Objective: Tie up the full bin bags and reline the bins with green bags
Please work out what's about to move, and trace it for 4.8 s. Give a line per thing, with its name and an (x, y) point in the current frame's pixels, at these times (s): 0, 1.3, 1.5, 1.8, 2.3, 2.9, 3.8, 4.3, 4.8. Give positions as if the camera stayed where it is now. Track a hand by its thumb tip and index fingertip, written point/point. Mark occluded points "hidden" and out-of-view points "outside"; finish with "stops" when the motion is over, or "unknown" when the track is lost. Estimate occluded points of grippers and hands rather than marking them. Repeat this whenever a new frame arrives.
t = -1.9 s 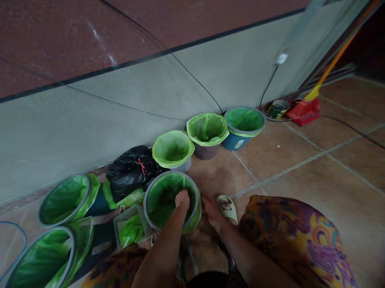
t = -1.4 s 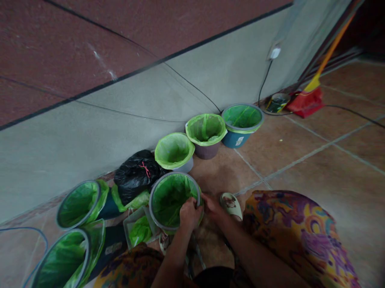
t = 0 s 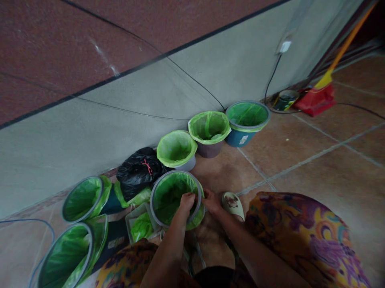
left hand: (194, 198)/(199, 200) (191, 204)/(194, 209) stops
right hand: (196, 198)/(198, 193) (201, 207)/(200, 211) (199, 210)/(199, 211) (200, 210)/(201, 211) (201, 213)/(200, 212) (195, 219)/(197, 220) (192, 227)/(194, 227) (200, 199)/(199, 201) (201, 196)/(201, 197)

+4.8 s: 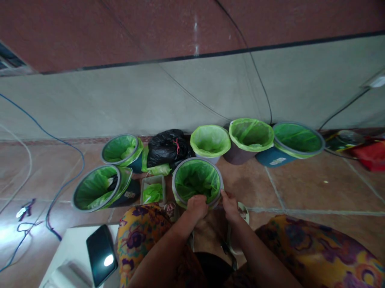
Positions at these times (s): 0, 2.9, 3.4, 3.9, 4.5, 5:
left hand: (207, 207)/(205, 202) (202, 196)/(200, 193) (209, 190)/(207, 189) (205, 196)/(206, 196) (174, 184)/(172, 185) unknown

